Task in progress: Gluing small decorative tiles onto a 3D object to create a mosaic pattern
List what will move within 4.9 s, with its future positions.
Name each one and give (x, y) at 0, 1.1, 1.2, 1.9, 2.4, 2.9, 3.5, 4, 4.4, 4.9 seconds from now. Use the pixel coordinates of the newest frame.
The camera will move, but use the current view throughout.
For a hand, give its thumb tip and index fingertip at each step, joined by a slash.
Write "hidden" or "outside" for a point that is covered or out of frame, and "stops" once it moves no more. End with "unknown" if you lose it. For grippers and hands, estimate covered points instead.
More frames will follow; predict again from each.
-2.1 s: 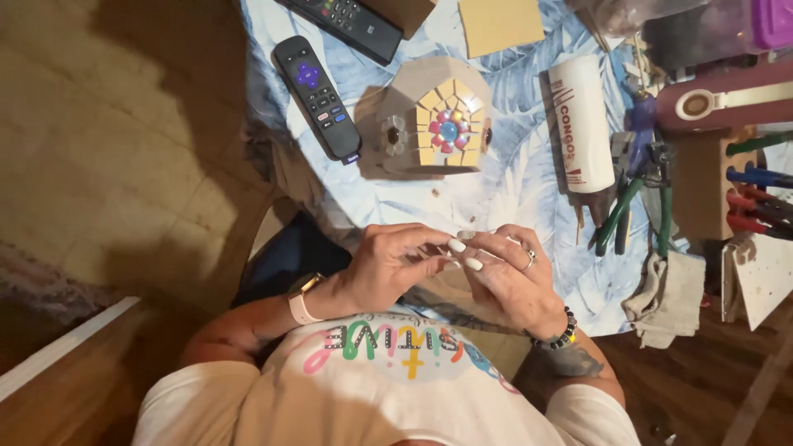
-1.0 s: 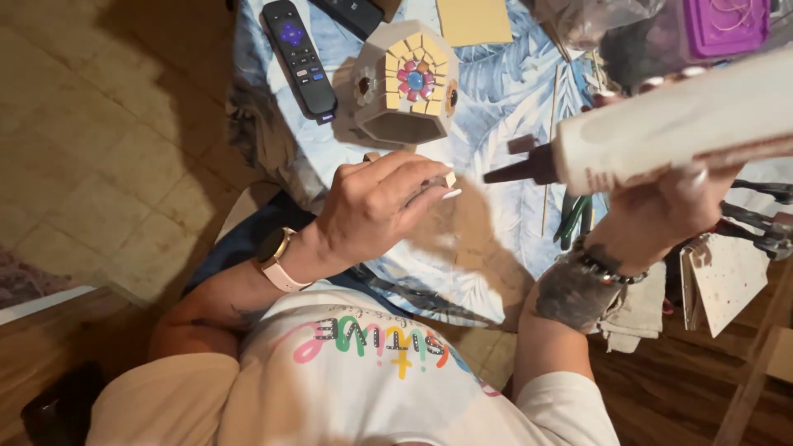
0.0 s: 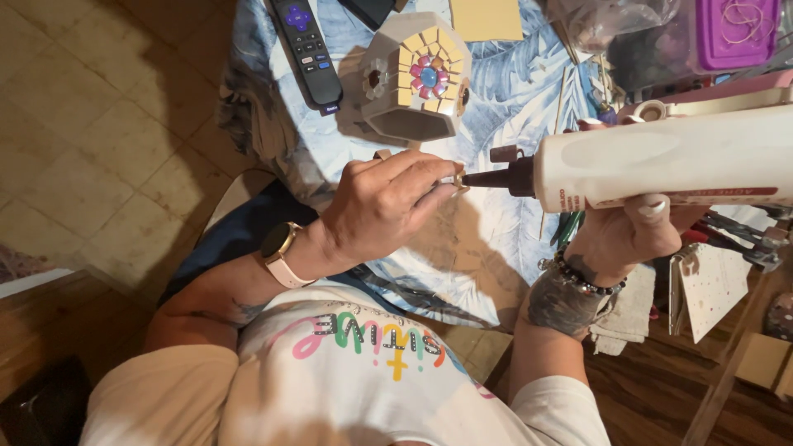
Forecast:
white glue bottle with dark nozzle: (657, 161) (566, 115) (551, 131) stops
small gold mosaic tile: (458, 178) (467, 204) (464, 207) (453, 187) (448, 178) (443, 179) (436, 145) (429, 113) (415, 92) (412, 94)
left hand: (455, 185)/(453, 171) (464, 217)/(468, 208) (457, 210)/(467, 203) (445, 186)/(448, 190) (443, 177)/(446, 187) (439, 174)/(450, 184) (441, 183)/(448, 185) (402, 220)/(399, 169) (372, 147)/(371, 101) (371, 146)/(374, 107)
right hand: (648, 198)/(730, 144) (548, 149)/(564, 110) (535, 155)/(564, 146) (569, 140)/(580, 122) (615, 436)/outside (495, 333)/(475, 322) (465, 180)/(457, 178) (437, 114)/(438, 104) (424, 93)/(422, 84) (420, 95)/(418, 82)

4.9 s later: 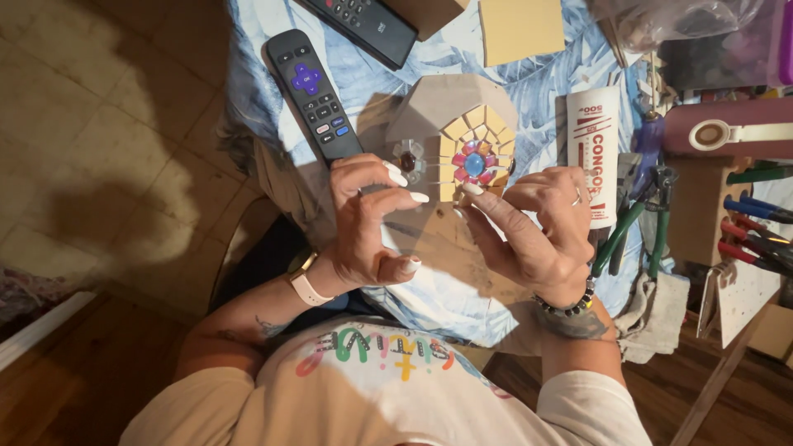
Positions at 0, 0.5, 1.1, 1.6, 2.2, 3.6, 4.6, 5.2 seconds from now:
small gold mosaic tile: (461, 197) (464, 195) (475, 195) stops
left hand: (419, 269)/(414, 206) (418, 266)/(415, 206) (415, 268)/(418, 213) (413, 265)/(418, 212) (412, 262)/(417, 209) (407, 248)/(416, 194) (414, 238)/(419, 193) (416, 238)/(417, 193)
right hand: (469, 194)/(470, 189) (466, 193)/(466, 185) (475, 218)/(478, 207) (486, 216)/(474, 204) (485, 217)/(478, 199) (532, 205)/(549, 183) (469, 201)/(477, 188) (470, 199)/(480, 187)

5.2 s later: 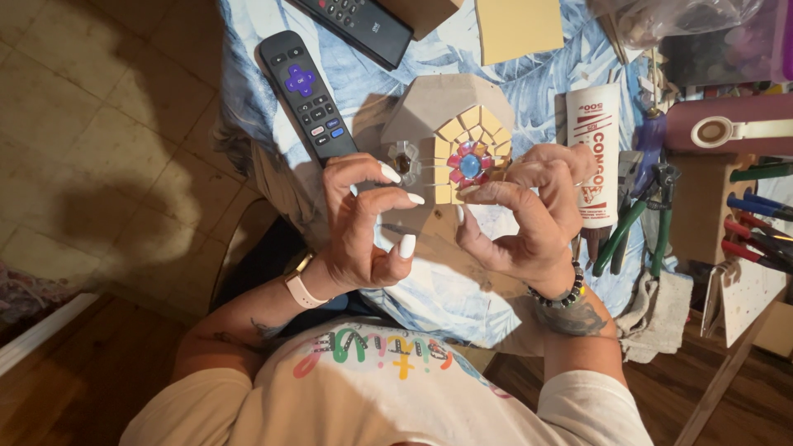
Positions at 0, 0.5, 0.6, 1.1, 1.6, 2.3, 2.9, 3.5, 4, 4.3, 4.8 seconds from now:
white glue bottle with dark nozzle: (596, 156) (596, 156) (596, 156) (596, 156) (596, 156) (596, 156) (596, 156) (596, 156) (596, 156) (634, 204) outside
small gold mosaic tile: (471, 196) (471, 196) (471, 196) (471, 196) (471, 196) (471, 196) (476, 213) (491, 354) (515, 386) (538, 403) (584, 357)
left hand: (407, 243)/(410, 197) (405, 243)/(409, 197) (407, 243)/(410, 197) (405, 242)/(410, 197) (407, 239)/(409, 197) (404, 241)/(411, 197) (403, 243)/(408, 198) (481, 341)/(483, 322) (501, 364)/(510, 366) (524, 377)/(528, 380) (560, 327)/(568, 338)
right hand: (463, 203)/(473, 190) (462, 202)/(472, 190) (463, 203)/(472, 190) (462, 202)/(473, 190) (461, 203)/(471, 192) (490, 209)/(508, 190) (478, 210)/(485, 197) (500, 331)/(505, 353) (607, 210)/(662, 193) (587, 188)/(616, 179) outside

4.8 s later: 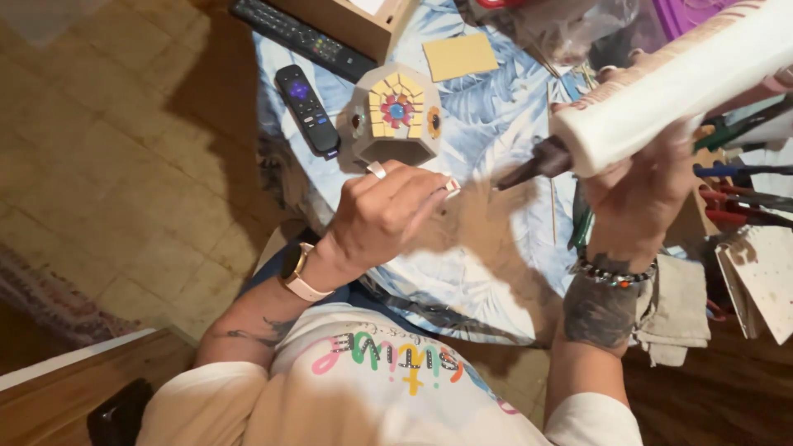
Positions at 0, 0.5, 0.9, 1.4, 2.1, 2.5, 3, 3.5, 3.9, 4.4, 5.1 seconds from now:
white glue bottle with dark nozzle: (675, 84) (652, 130) (641, 137) (639, 139) (639, 150) (640, 153) (631, 123) (525, 135) (526, 117) stops
small gold mosaic tile: (451, 187) (449, 189) (447, 188) (446, 188) (441, 188) (442, 188) (449, 194) hidden hidden hidden (420, 193)
left hand: (444, 184)/(444, 182) (444, 187)/(439, 185) (442, 185)/(436, 187) (439, 182)/(436, 191) (440, 186)/(433, 192) (437, 185)/(435, 191) (427, 184)/(439, 194) (443, 200)/(440, 214) (435, 190)/(431, 208) (415, 179)/(413, 198) (416, 196)/(410, 208)
right hand: (677, 130)/(655, 61) (583, 179)/(664, 126) (576, 181)/(657, 130) (570, 182)/(656, 137) (558, 189)/(663, 175) (561, 193)/(672, 175) (535, 176)/(604, 108) (526, 165)/(544, 133) (452, 200)/(454, 175) (434, 181)/(441, 157) (434, 193)/(439, 171)

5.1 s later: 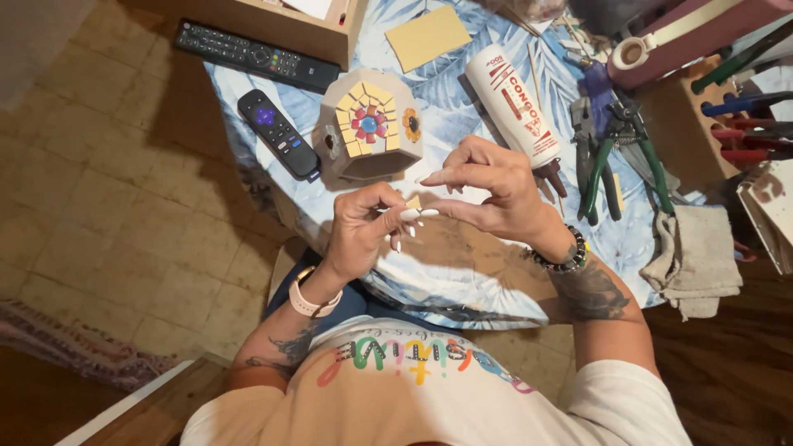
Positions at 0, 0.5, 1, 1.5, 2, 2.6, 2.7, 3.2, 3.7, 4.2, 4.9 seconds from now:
small gold mosaic tile: (414, 203) (416, 205) (423, 200) (418, 201) (419, 201) (408, 200) (405, 197) (370, 158) (344, 153) (352, 209) (437, 266)
white sheet with yellowish smears: hidden hidden hidden hidden hidden hidden hidden hidden outside (521, 32) (473, 229)
left hand: (410, 207)/(406, 219) (417, 209)/(413, 219) (419, 235)/(397, 204) (407, 209)/(406, 197) (407, 208)/(405, 203) (394, 208)/(392, 199) (391, 204)/(389, 196) (360, 166)/(352, 157) (332, 166)/(325, 153) (341, 220)/(335, 212) (426, 271)/(420, 265)
right hand: (428, 203)/(428, 181) (428, 201)/(428, 194) (432, 197)/(437, 189) (427, 201)/(430, 192) (427, 202)/(430, 179) (501, 106)/(524, 73) (509, 131)/(526, 87) outside outside unknown

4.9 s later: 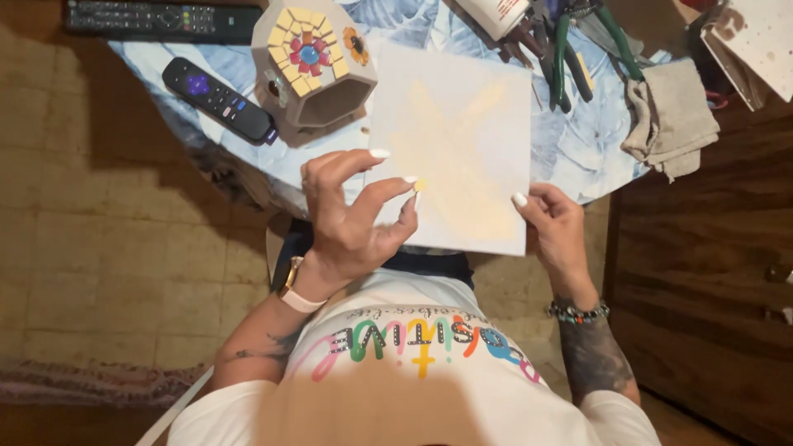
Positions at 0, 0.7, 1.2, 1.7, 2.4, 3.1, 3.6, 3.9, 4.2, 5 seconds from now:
small gold mosaic tile: (420, 186) (434, 175) (459, 206) (465, 220) (473, 180) (448, 176) (434, 185) (440, 190) (432, 187) (426, 174)
white sheet with yellowish smears: (449, 151) (437, 136) stops
left hand: (411, 193)/(403, 189) (423, 182)/(419, 180) (442, 212)/(449, 199) (449, 213)/(464, 208) (419, 197)/(439, 180) (436, 180)/(443, 175) (425, 189)/(429, 184) (427, 196)/(428, 185) (420, 195)/(421, 184) (387, 202)/(378, 165)
right hand: (520, 199)/(525, 189) (469, 200)/(470, 191) (483, 176)/(470, 174) (472, 230)/(457, 219) (472, 190)/(469, 179) (457, 173)/(489, 189) (446, 197)/(472, 169) (451, 208)/(451, 170) (439, 202)/(450, 172) (428, 185)/(433, 167)

